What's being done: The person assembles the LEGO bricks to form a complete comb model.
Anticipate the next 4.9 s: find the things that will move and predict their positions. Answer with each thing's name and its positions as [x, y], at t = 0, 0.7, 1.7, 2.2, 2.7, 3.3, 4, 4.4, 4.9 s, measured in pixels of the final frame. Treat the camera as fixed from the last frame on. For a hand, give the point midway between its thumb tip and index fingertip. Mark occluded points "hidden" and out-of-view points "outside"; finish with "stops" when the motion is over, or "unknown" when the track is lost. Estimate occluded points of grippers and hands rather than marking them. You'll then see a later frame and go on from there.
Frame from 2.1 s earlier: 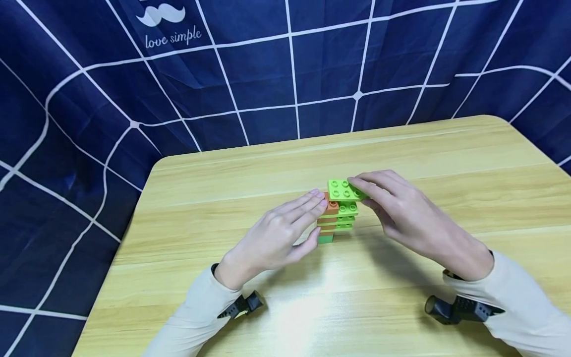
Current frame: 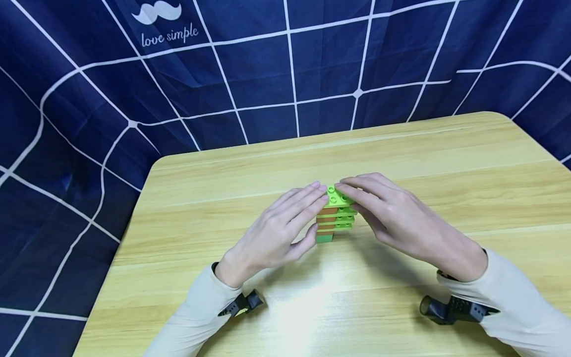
right hand: [354, 194] [360, 205] [354, 210] [356, 208] [356, 207] [354, 209] [354, 208] [351, 208] [349, 214]

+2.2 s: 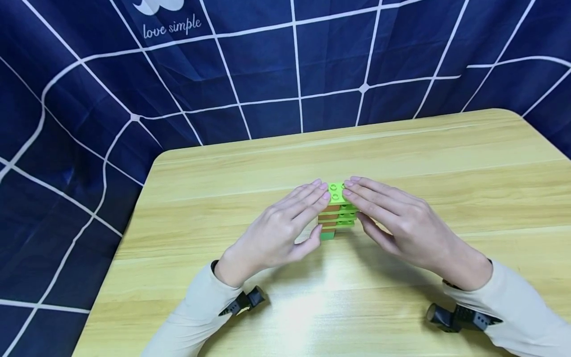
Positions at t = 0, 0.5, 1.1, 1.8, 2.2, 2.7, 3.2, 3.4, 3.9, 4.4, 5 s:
lime green flat LEGO plate: [337, 192] [337, 192] [337, 195] [337, 192] [337, 192] [340, 183] [338, 176] [336, 174] [335, 175] [334, 171] [332, 177]
orange and green LEGO comb assembly: [334, 216] [334, 216] [333, 218] [333, 215] [333, 215] [335, 209] [333, 205] [331, 205] [330, 206] [329, 204] [326, 215]
left hand: [334, 214] [334, 213] [332, 214] [332, 209] [332, 208] [334, 206] [334, 200] [333, 198] [333, 199] [333, 193] [331, 192]
right hand: [362, 207] [363, 206] [361, 208] [360, 206] [358, 207] [355, 212] [351, 203] [349, 202] [348, 202] [347, 200] [344, 203]

